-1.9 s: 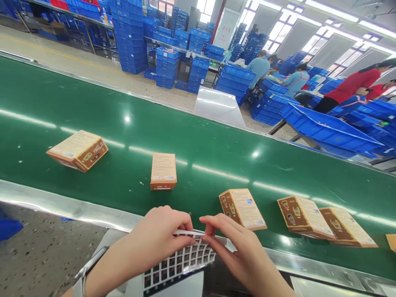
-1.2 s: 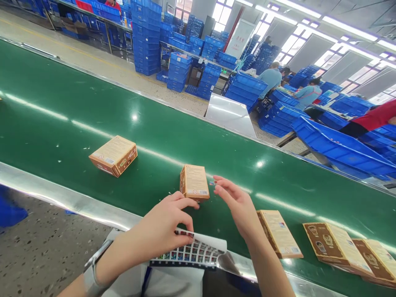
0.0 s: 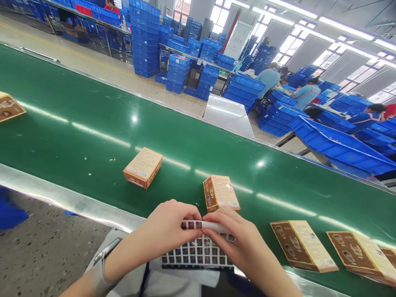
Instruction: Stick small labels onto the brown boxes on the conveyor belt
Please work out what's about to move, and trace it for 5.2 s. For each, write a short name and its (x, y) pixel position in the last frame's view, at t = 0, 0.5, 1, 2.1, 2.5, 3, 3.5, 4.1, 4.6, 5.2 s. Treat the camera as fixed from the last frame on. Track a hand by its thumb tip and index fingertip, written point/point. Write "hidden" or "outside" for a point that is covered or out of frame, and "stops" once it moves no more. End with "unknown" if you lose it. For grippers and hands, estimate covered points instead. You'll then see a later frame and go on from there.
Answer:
sheet of small labels: (197, 249) (182, 255) (179, 262) (190, 267) (200, 247) (185, 263) (177, 266) (167, 269) stops
small shiny label: hidden hidden (196, 163) (206, 178) (214, 183) stops
left hand: (197, 232)/(197, 233) (188, 229)/(179, 240) (171, 245)/(168, 251) (188, 241)/(186, 250) (193, 236)/(190, 244) (179, 239)/(178, 248) (177, 236)/(169, 253) (173, 240)/(170, 253) (175, 240)/(179, 250) (175, 247)/(173, 252)
right hand: (208, 223)/(204, 225) (203, 221)/(196, 224) (198, 174)/(198, 165) (207, 176)/(212, 178) (207, 217)/(207, 219) (201, 239)/(205, 253) (187, 237)/(185, 243) (183, 240)/(186, 252) (181, 240)/(183, 254) (180, 242)/(181, 256)

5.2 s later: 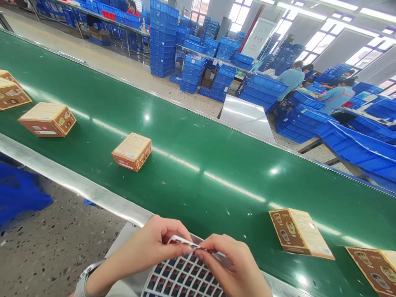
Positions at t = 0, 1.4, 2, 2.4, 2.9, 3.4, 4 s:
sheet of small labels: (183, 274) (179, 266) (165, 253) (182, 243) (191, 249) (197, 245) (172, 242)
small shiny label: hidden hidden (201, 152) (202, 171) (210, 177) (221, 181) (221, 181)
left hand: (191, 251)/(187, 255) (186, 233)/(166, 245) (174, 263)/(172, 266) (188, 222)/(184, 224) (199, 231)/(193, 235) (194, 223)/(192, 231) (165, 216)/(165, 224)
right hand: (196, 246)/(195, 260) (209, 243)/(201, 251) (193, 167)/(198, 154) (199, 169)/(198, 171) (209, 173)/(210, 178) (225, 193)/(220, 190) (193, 209)/(189, 213)

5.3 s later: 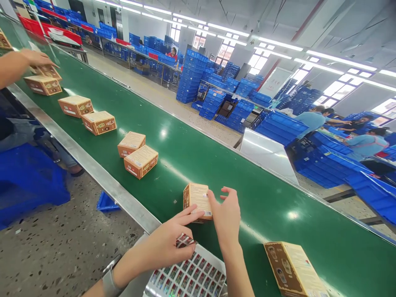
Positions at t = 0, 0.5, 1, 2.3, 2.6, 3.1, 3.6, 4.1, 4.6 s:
sheet of small labels: (189, 274) (184, 271) (173, 267) (176, 261) (183, 269) (196, 272) (184, 278) (179, 273) (198, 284)
small shiny label: (206, 194) (268, 245) stops
small shiny label: hidden hidden hidden (189, 186) (195, 191) (232, 211) (232, 211) (232, 211) hidden
small shiny label: hidden hidden hidden hidden hidden hidden hidden (199, 231) (232, 204)
left hand: (190, 249)/(185, 258) (186, 239)/(181, 255) (182, 233)/(178, 251) (180, 232)/(167, 246) (185, 240)/(172, 249) (192, 244)/(183, 255) (189, 243)/(179, 259) (175, 238)/(163, 257) (191, 253)/(188, 263)
right hand: (213, 191)/(218, 192) (199, 234)/(190, 231) (192, 233)/(185, 234) (194, 183)/(192, 187) (199, 188)/(199, 193) (220, 192)/(221, 194) (196, 239)/(189, 231) (206, 234)/(201, 235) (236, 207)/(231, 209)

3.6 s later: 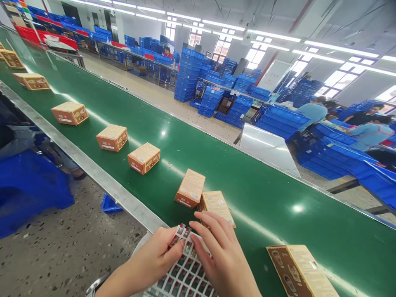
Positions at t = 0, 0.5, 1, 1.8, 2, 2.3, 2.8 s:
sheet of small labels: (184, 271) (180, 267) (199, 277) (222, 287) (226, 290) (233, 296) (229, 288)
small shiny label: hidden (198, 226) (231, 198) (240, 207) (245, 211) (252, 217) (254, 231)
brown and tan box: (191, 188) (191, 188) (191, 188) (233, 213) (238, 216) (245, 220) (247, 236)
left hand: (189, 238)/(179, 253) (175, 234)/(165, 252) (192, 248)/(189, 257) (214, 258)/(214, 262) (220, 262)/(220, 269) (228, 269)/(228, 277) (221, 261)/(233, 264)
right hand: (196, 233)/(189, 226) (205, 228)/(200, 230) (235, 200)/(231, 203) (243, 206)/(240, 211) (247, 209)/(244, 214) (253, 212)/(258, 219) (261, 235)/(262, 227)

